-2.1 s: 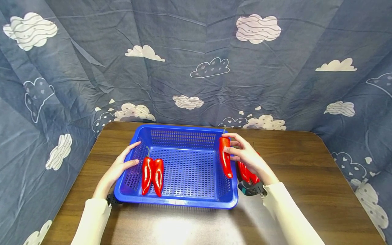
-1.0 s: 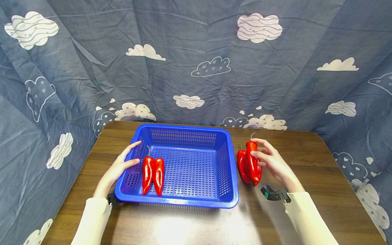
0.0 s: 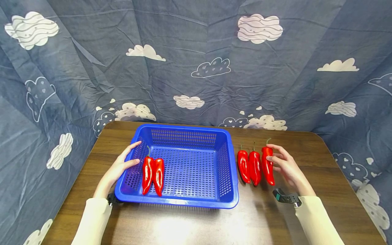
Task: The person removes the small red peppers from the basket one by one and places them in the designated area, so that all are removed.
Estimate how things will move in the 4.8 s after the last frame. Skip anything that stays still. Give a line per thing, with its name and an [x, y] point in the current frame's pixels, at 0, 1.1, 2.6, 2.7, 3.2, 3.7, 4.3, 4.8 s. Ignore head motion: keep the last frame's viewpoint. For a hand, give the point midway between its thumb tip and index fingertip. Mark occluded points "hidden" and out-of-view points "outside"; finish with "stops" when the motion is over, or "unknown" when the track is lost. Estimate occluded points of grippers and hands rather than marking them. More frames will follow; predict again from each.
right hand: [271, 150] [271, 153] [269, 150] [266, 149] [251, 145] [226, 145] [203, 146] [191, 151]

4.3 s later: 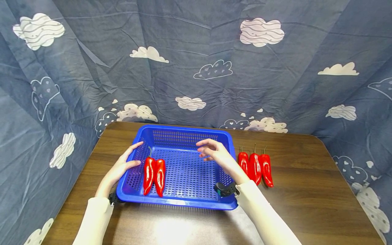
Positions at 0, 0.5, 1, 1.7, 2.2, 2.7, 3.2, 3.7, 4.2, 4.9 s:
red pepper: [160, 178] [160, 178] [160, 178] [160, 178] [160, 178] [160, 178] [161, 176] [163, 171] [169, 166] [176, 160]
right hand: [205, 147] [193, 152] [184, 155] [173, 162] [167, 167] [164, 170] [166, 169] [168, 164] [173, 158] [180, 152]

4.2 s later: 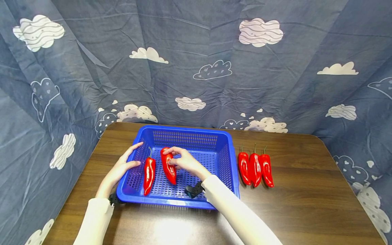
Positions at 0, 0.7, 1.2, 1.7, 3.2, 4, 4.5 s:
red pepper: [168, 166] [176, 160] [184, 157] [191, 155] [217, 154] [231, 155] [240, 159]
right hand: [173, 159] [180, 152] [188, 149] [196, 147] [222, 145] [236, 146] [244, 149]

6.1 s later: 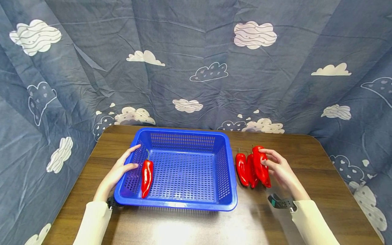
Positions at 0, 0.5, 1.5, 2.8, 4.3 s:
red pepper: [260, 165] [266, 167] [276, 171] [275, 173] hidden
right hand: [264, 155] [270, 156] [279, 160] [285, 162] [256, 151]

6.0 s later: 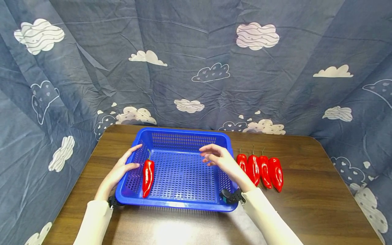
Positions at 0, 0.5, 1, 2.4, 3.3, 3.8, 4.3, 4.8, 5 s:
red pepper: [148, 178] [148, 178] [148, 178] [148, 178] [148, 178] [148, 178] [155, 177] [158, 175] [161, 174]
right hand: [208, 152] [198, 155] [191, 157] [168, 166] [157, 172] [155, 173] [160, 171] [164, 169] [165, 168]

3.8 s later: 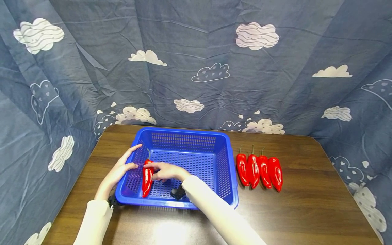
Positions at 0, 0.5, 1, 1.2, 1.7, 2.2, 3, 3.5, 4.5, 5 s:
red pepper: [148, 178] [155, 177] [158, 175] [161, 173] [164, 172] [171, 169] [178, 164] [185, 162] [199, 159] [210, 157]
right hand: [154, 172] [160, 171] [164, 169] [165, 168] [168, 166] [174, 163] [181, 158] [187, 155] [202, 152] [212, 150]

